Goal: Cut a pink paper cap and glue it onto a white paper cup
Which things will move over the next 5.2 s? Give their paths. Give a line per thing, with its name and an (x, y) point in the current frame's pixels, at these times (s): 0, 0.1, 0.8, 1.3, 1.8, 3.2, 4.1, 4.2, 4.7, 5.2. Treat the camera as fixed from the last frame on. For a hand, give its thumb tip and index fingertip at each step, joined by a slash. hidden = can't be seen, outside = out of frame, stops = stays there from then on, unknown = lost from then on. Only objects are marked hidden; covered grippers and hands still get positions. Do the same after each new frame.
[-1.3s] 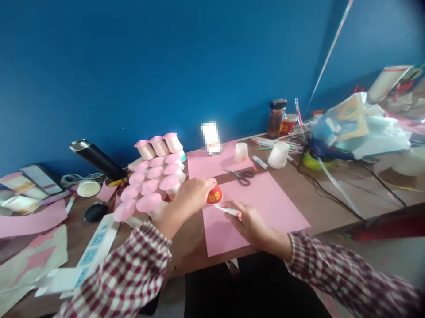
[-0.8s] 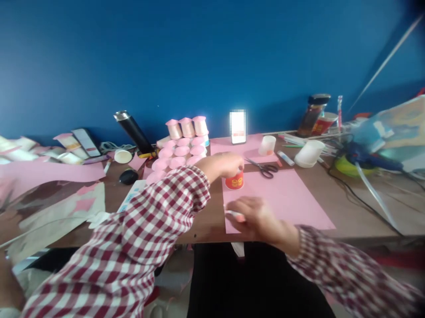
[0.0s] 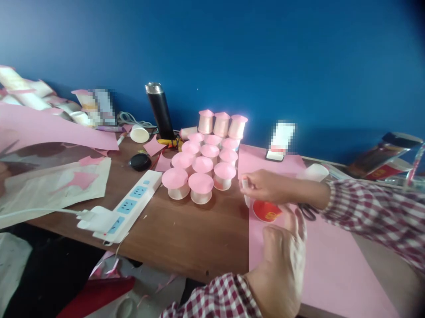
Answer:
red paper cup with gold print: (267, 209) (267, 210) (268, 214) (268, 211) (267, 207) (271, 203) (293, 222) (292, 223) (291, 223) (297, 225)
white marker pen: (246, 190) (245, 194) (241, 195) (239, 194) (241, 188) (273, 173) (278, 262) (272, 251) (266, 239) (267, 238)
left hand: (290, 240)/(298, 214) (289, 240)/(297, 216) (286, 240)/(296, 217) (291, 243)/(297, 218) (289, 239)/(293, 214) (290, 234)/(294, 211) (293, 212)/(286, 212) (291, 214)/(285, 212) (290, 216)/(284, 210) (293, 216)/(286, 216)
right hand: (244, 190)/(256, 193) (243, 194)/(254, 196) (244, 202)/(255, 202) (242, 200)/(252, 201) (241, 191)/(249, 192) (269, 169)/(276, 175) (287, 272)/(271, 253) (280, 260)/(268, 243) (274, 248)/(263, 239) (277, 247)/(264, 237)

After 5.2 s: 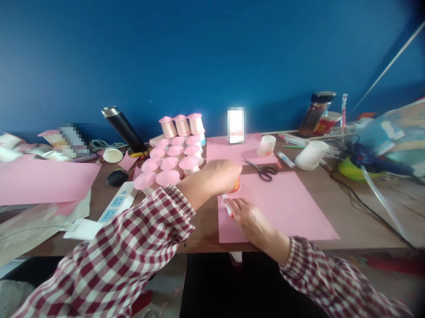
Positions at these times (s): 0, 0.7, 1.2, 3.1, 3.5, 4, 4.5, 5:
red paper cup with gold print: (235, 185) (234, 183) (234, 182) (330, 174) stops
white marker pen: (227, 205) (245, 201) (257, 192) (391, 160) (386, 167) (313, 168) (284, 157) (287, 155)
left hand: (232, 180)/(231, 182) (232, 179)/(232, 180) (233, 177)/(231, 179) (338, 179)/(343, 179) (322, 203)/(324, 197) (243, 185)/(245, 179) (248, 171)/(250, 167) (250, 172)/(251, 170)
right hand: (235, 209)/(225, 205) (248, 205)/(239, 198) (258, 194)/(251, 190) (390, 171)/(381, 167) (387, 181)/(386, 172) (321, 178)/(317, 172) (282, 164)/(282, 164) (279, 156)/(280, 158)

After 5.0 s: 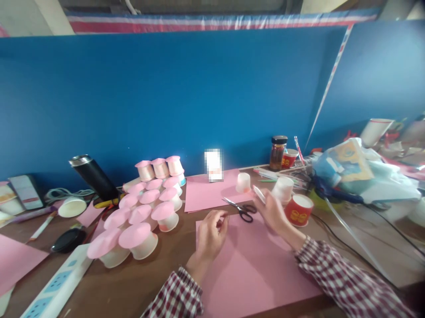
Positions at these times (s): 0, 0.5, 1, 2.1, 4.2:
white marker pen: (260, 194) (238, 203) (231, 201) (218, 212) (258, 185)
small red marker cap: hidden (222, 208) (211, 204) (205, 205) (255, 178)
left hand: (228, 217)/(229, 214) (224, 212)/(225, 209) (213, 205)/(212, 202) (203, 202)/(202, 201) (215, 207)/(213, 205)
right hand: (253, 196)/(255, 197) (225, 211)/(229, 210) (231, 209)/(230, 211) (226, 218)/(222, 217) (258, 191)/(256, 183)

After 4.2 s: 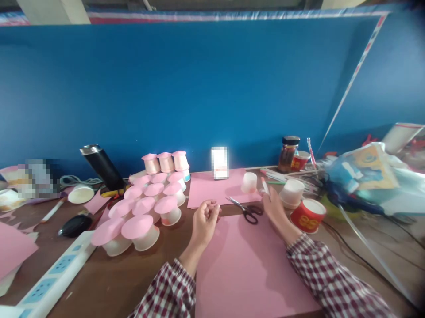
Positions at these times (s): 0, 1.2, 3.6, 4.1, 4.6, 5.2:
black-handled scissors: (246, 209) (238, 208) hidden hidden outside outside
pink paper sheet: (249, 263) (249, 263) (238, 250) (246, 258) (251, 257) (247, 257)
left hand: (220, 205)/(217, 203) (201, 219)/(201, 219) (204, 311)/(199, 298) outside outside outside
right hand: (265, 192)/(263, 184) (247, 207)/(241, 207) unknown

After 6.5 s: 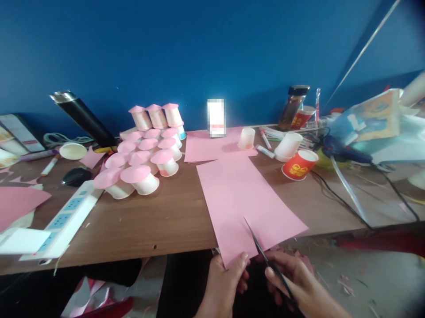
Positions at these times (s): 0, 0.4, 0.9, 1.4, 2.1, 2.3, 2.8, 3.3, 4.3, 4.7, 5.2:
black-handled scissors: (263, 254) (263, 255) (262, 256) (266, 251) (271, 243) (268, 239) (254, 204) (233, 140) (229, 153) stops
pink paper sheet: (244, 205) (246, 205) (253, 202) (254, 205) (250, 202) (250, 205) (249, 186) (229, 131) (231, 137) stops
left hand: (248, 249)/(248, 263) (245, 249)/(245, 263) (242, 246)/(244, 266) (240, 242)/(244, 264) (239, 238)/(240, 260) (240, 239)/(241, 262) (228, 208)/(228, 226) (216, 144)/(214, 154) (211, 156)/(213, 166) stops

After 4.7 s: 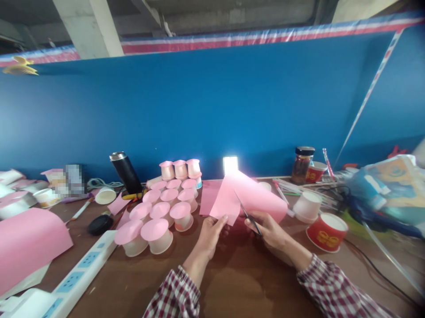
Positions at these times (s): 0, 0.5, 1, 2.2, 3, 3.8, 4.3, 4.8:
black-handled scissors: (247, 215) (247, 215) (247, 216) (241, 223) (257, 242) (233, 226) (234, 221) (231, 221)
pink paper sheet: (247, 196) (247, 195) (248, 195) (239, 200) (237, 215) stops
left hand: (229, 215)/(230, 225) (227, 214)/(228, 223) (222, 212)/(224, 220) (210, 214)/(210, 208) (211, 227)/(209, 230) (209, 226)/(207, 228) (211, 232)/(210, 231) (214, 234)/(214, 232)
right hand: (245, 221)/(242, 223) (244, 220)/(244, 226) (243, 221)/(239, 219) (247, 225)/(237, 230) (262, 246)/(253, 253) (238, 222)/(234, 238) (236, 218)/(232, 230) (234, 217)/(237, 232)

